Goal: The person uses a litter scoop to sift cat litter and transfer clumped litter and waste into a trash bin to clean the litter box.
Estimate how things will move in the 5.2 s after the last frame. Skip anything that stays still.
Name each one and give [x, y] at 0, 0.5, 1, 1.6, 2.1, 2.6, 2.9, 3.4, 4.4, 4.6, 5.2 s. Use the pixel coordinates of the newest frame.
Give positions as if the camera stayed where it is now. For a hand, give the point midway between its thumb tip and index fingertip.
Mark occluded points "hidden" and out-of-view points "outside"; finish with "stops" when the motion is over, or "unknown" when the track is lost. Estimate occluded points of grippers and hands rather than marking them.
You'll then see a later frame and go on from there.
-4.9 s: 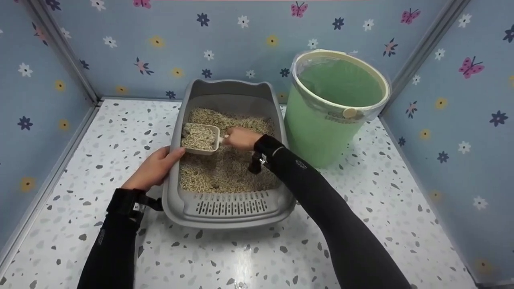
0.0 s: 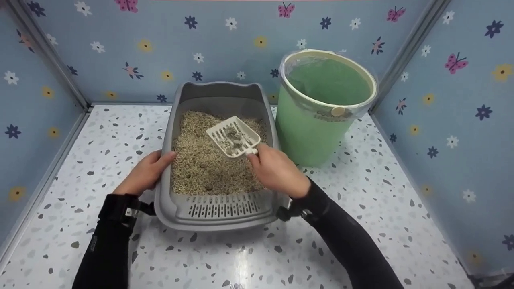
white slotted litter scoop: [234, 137] [241, 135] [239, 149] [240, 145] [243, 138] [264, 98] [279, 83] [307, 71] [324, 77] [323, 76] [291, 75]
right hand: [246, 154] [252, 155] [250, 158] [251, 161] [256, 154] [280, 117] [296, 102] [319, 90] [336, 97] [334, 99] [310, 95]

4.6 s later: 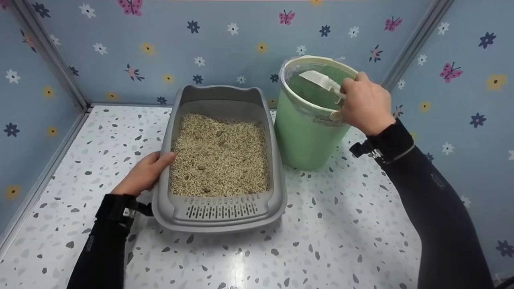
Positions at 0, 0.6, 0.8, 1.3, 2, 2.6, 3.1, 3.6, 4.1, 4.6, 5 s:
white slotted litter scoop: [322, 82] [290, 79] [257, 106] [236, 114] [239, 115] [243, 117] [241, 114] [247, 124] [250, 130] [231, 135] [216, 135]
right hand: [332, 104] [309, 100] [277, 117] [249, 111] [244, 108] [243, 108] [241, 102] [245, 107] [248, 103] [235, 116] [226, 125]

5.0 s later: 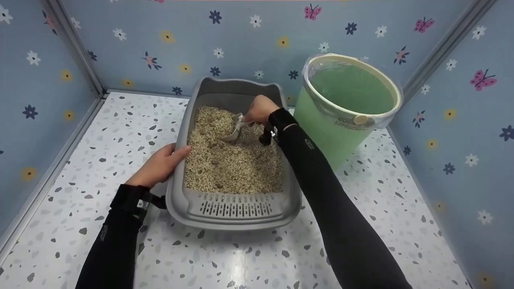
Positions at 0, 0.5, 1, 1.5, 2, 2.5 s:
white slotted litter scoop: [231, 130] [227, 128] [219, 124] [216, 125] [214, 123] [212, 121]
right hand: [242, 120] [238, 122] [230, 124] [231, 125] [230, 122] [230, 121]

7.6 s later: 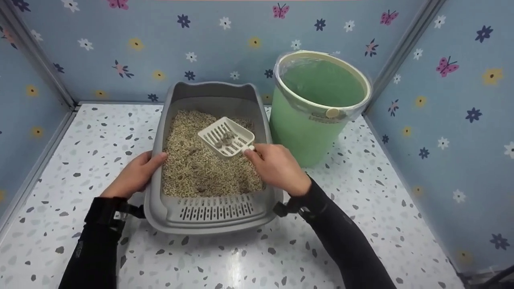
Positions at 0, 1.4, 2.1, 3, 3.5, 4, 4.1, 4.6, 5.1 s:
white slotted litter scoop: [227, 137] [269, 81] [318, 66] [309, 76] [307, 67] [249, 109] [245, 111] [234, 134] [218, 115]
right hand: [244, 151] [286, 102] [323, 85] [329, 94] [324, 87] [268, 113] [266, 114] [254, 129] [234, 114]

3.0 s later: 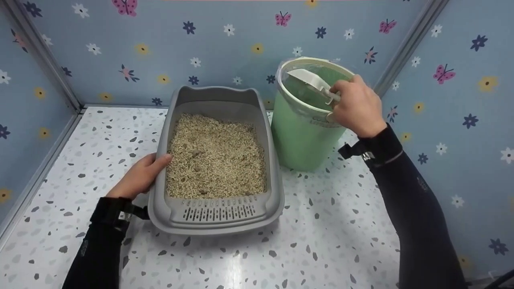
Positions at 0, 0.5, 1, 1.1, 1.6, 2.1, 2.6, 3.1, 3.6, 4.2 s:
white slotted litter scoop: [310, 81] [309, 73] [252, 112] [248, 115] [237, 136] [221, 118] [212, 112] [195, 112] [189, 127] [198, 150]
right hand: [330, 99] [324, 93] [270, 117] [269, 117] [256, 132] [236, 118] [222, 112] [203, 110] [198, 127] [212, 148]

